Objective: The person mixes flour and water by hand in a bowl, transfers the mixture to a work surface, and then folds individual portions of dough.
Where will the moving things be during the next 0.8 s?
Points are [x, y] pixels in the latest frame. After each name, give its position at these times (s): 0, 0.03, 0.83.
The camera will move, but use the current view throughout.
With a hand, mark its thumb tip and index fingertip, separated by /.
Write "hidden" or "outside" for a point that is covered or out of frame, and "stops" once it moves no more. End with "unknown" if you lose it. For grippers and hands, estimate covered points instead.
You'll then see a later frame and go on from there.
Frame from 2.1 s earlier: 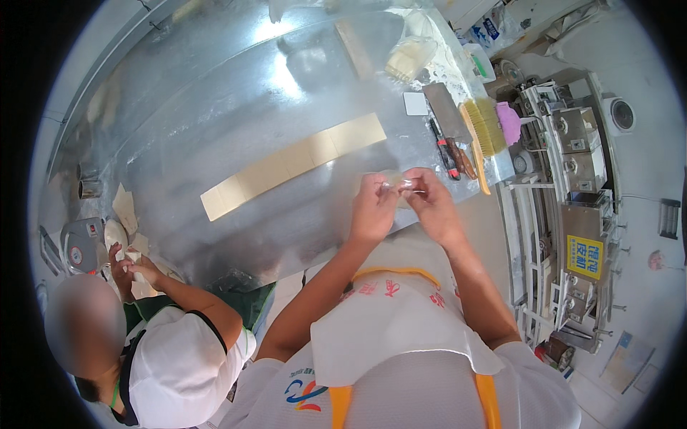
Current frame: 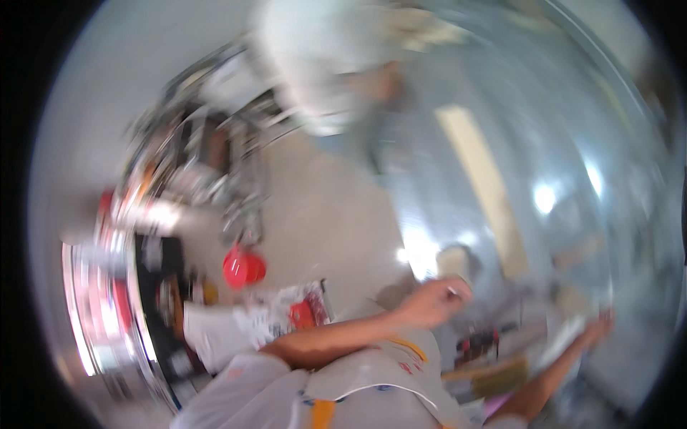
small clear plastic bag of dough wrappers: [455, 265] [453, 263] [236, 413]
larger clear plastic bag of dough wrappers: [574, 301] [575, 303] [272, 330]
left hand: [462, 301]/[468, 299] [461, 304]/[466, 301] [236, 409]/[237, 405]
right hand: [600, 317]/[607, 313] [601, 317]/[608, 313] [239, 335]/[243, 327]

